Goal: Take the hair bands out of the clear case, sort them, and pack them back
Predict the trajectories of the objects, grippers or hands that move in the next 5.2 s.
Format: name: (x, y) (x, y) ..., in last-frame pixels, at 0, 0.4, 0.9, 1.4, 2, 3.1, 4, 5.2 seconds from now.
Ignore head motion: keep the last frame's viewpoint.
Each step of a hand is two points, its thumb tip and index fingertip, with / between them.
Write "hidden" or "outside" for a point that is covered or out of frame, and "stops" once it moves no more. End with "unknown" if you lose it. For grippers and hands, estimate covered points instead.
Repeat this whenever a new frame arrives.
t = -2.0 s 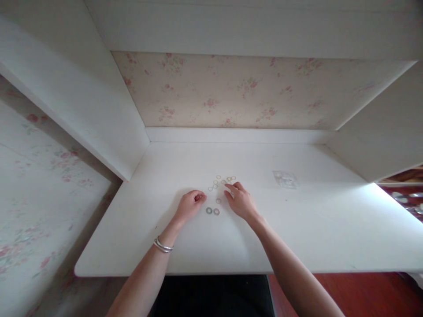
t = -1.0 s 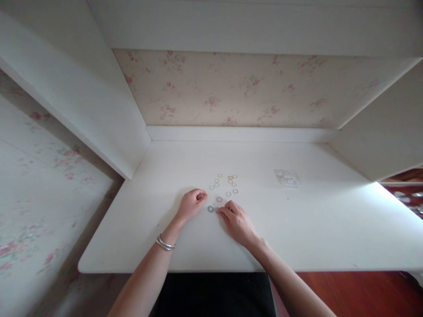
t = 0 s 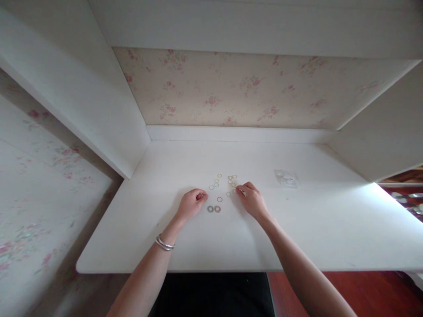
pink hair band: (230, 181) (229, 182) (220, 198) (216, 208) (217, 208) (217, 208) hidden hidden
pink hair band: (235, 176) (235, 176) (235, 176) (235, 176) (235, 176) (233, 177) (221, 207) (217, 208)
left hand: (207, 196)/(207, 197) (206, 195)/(207, 196) (206, 195)/(207, 196) (206, 195)/(207, 196) (218, 189)/(218, 189) (231, 182)/(231, 183) (220, 209)/(222, 212) (199, 191)/(199, 193)
right hand: (239, 190)/(235, 190) (231, 182)/(229, 184) (224, 196)/(219, 196) (223, 213)/(216, 210) (237, 218)/(232, 217) (241, 214)/(235, 214) (238, 214)/(233, 215) (237, 201)/(233, 203)

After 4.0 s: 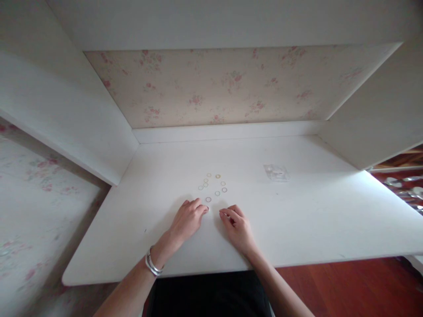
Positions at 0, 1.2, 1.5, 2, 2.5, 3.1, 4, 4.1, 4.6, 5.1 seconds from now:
pink hair band: (208, 199) (208, 199) (208, 199) (208, 206) (206, 209) stops
left hand: (206, 210)/(208, 213) (184, 194)/(185, 195) (183, 195)/(186, 196) (184, 196)/(186, 197) (185, 195)/(187, 197) (184, 196)/(187, 197) (207, 197)/(208, 197) (214, 194)/(215, 193) (214, 190)/(217, 190) (210, 191)/(212, 192)
right hand: (224, 214)/(219, 215) (222, 201)/(220, 202) (212, 203)/(208, 200) (210, 201)/(208, 204) (213, 194)/(211, 196) (216, 189)/(214, 191) (229, 196)/(226, 193) (229, 197)/(225, 192) (230, 196)/(226, 193) (231, 196)/(228, 197)

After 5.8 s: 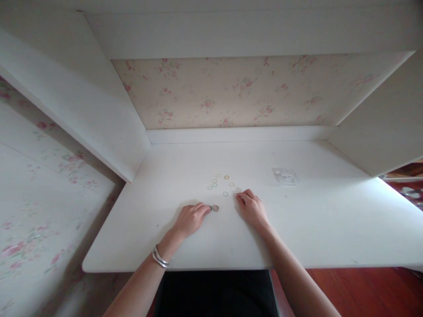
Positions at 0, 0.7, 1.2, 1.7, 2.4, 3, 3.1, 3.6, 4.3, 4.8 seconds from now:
purple hair band: (237, 192) (210, 208) (210, 208) (208, 208) (208, 208) (208, 208) (208, 208) hidden hidden hidden
green hair band: (225, 194) (225, 194) (225, 194) (225, 196) (222, 209) (222, 208) (222, 208) (222, 208) hidden hidden
green hair band: (210, 188) (210, 188) (210, 188) (210, 188) (210, 188) (210, 188) (210, 187) (221, 205) (223, 208) (223, 208)
left hand: (208, 211)/(212, 212) (201, 202)/(202, 204) (201, 203)/(203, 204) (202, 203)/(203, 204) (202, 203)/(203, 204) (209, 192)/(210, 188) (210, 191)/(211, 189) (222, 202)/(223, 203) (215, 196)/(215, 196) (200, 193)/(201, 194)
right hand: (239, 197)/(236, 197) (211, 210)/(209, 210) (216, 207)/(214, 206) (226, 197)/(224, 198) (224, 210)/(222, 212) (238, 208)/(234, 208) (239, 207)/(234, 208) (240, 207)/(235, 208) (239, 207)/(234, 208) (223, 194)/(218, 187)

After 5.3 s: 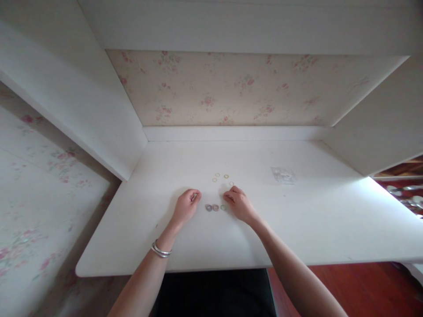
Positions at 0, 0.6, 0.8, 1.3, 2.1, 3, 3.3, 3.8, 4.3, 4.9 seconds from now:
green hair band: (223, 195) (223, 207) stops
yellow hair band: (226, 176) (226, 176) (226, 176) (226, 176) (226, 176) (231, 204) (229, 208) stops
yellow hair band: (214, 180) (214, 180) (214, 180) (214, 180) (214, 180) (214, 180) (214, 180) (214, 180) (215, 181) (229, 201)
left hand: (200, 194)/(201, 194) (200, 195)/(202, 194) (200, 195)/(202, 195) (201, 195)/(202, 196) (201, 196)/(202, 196) (202, 196)/(204, 197) (203, 197)/(204, 197) (203, 195)/(203, 196) (216, 184)/(217, 181) (230, 202)/(231, 203)
right hand: (226, 196)/(223, 200) (227, 210)/(223, 209) (227, 210)/(223, 211) (226, 211)/(222, 210) (227, 177)/(225, 179) (235, 204)/(230, 205) (235, 209)/(230, 211) (235, 211)/(230, 212) (245, 202)/(241, 203) (245, 202)/(241, 202)

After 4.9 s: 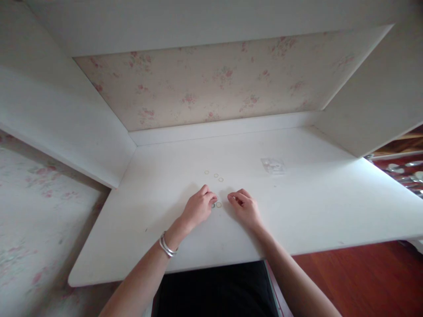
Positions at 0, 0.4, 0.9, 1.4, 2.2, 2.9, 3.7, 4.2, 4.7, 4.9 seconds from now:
yellow hair band: (221, 179) (221, 179) (221, 179) (221, 179) (221, 179) (220, 185) (217, 205) stops
left hand: (215, 199)/(218, 200) (219, 205)/(222, 208) (191, 187)/(192, 187) (186, 189)/(188, 189) (185, 189)/(187, 188) (185, 189)/(187, 188) (186, 189)/(188, 189) (200, 182)/(202, 179) (205, 180)/(205, 181) (205, 179)/(205, 176)
right hand: (231, 197)/(228, 198) (231, 197)/(228, 198) (228, 200)/(224, 200) (220, 207)/(215, 208) (223, 204)/(219, 203) (221, 190)/(219, 193) (219, 207)/(216, 208) (230, 199)/(227, 199) stops

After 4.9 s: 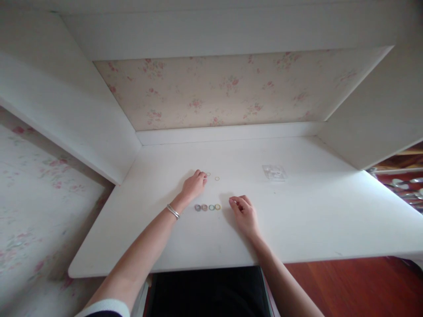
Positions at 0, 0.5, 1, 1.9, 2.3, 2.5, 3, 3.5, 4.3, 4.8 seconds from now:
yellow hair band: (208, 174) (210, 185) (219, 207) (218, 207) (217, 207) (217, 207) (217, 207) (217, 207) hidden hidden
yellow hair band: (217, 178) (217, 178) (217, 178) (217, 178) (217, 178) (217, 178) (217, 178) (220, 186) (216, 206) (216, 206)
left hand: (206, 181)/(207, 178) (210, 185)/(209, 187) (220, 206)/(219, 209) (189, 187)/(190, 188) (186, 191)/(187, 192) stops
right hand: (232, 201)/(229, 202) (233, 201)/(229, 202) (232, 201)/(229, 202) (223, 210)/(218, 207) (219, 210)/(216, 208) (219, 210)/(216, 208) (221, 196)/(219, 196) (221, 187)/(218, 190) (219, 208)/(216, 209) (247, 185)/(246, 184)

